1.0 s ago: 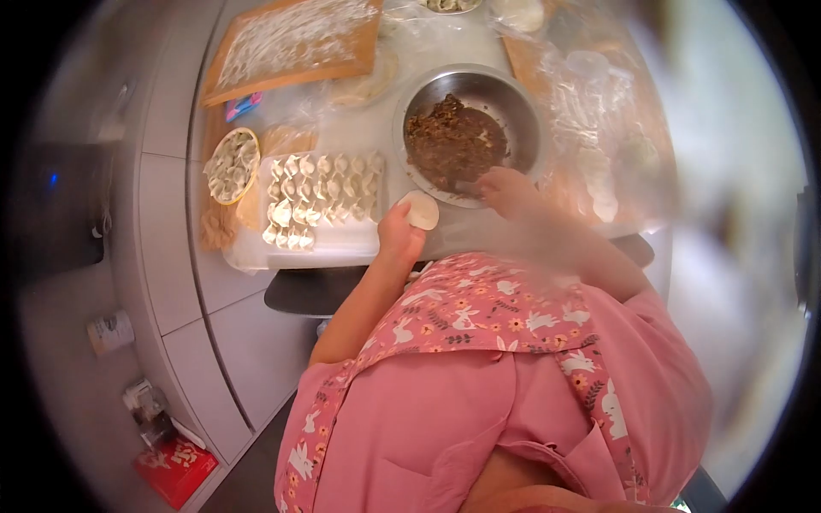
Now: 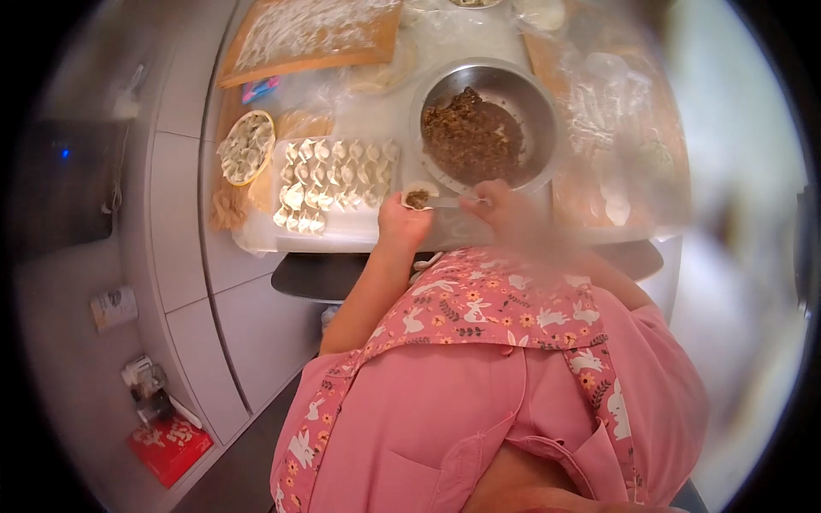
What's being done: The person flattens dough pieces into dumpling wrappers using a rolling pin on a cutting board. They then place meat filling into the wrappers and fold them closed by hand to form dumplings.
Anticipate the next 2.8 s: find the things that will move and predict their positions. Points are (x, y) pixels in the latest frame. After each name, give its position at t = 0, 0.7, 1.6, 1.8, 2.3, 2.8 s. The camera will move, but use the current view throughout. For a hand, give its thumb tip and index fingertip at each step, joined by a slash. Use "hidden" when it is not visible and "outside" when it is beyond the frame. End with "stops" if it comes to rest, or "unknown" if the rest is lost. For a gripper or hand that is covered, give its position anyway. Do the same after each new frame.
round white dumpling wrapper: (417, 198) (477, 188) (470, 196) (465, 201) (468, 223) hidden
flat metal filling spatula: (449, 201) (505, 173) stops
left hand: (392, 188)/(411, 180) (459, 176)/(474, 168) (453, 186)/(472, 171) (454, 181)/(479, 163) (456, 192)/(485, 169) (431, 205)/(432, 196)
right hand: (492, 217)/(465, 199) (468, 193)/(468, 183) (453, 198)/(456, 191) (462, 180)/(453, 208) (467, 208)/(455, 208) (436, 218)/(439, 220)

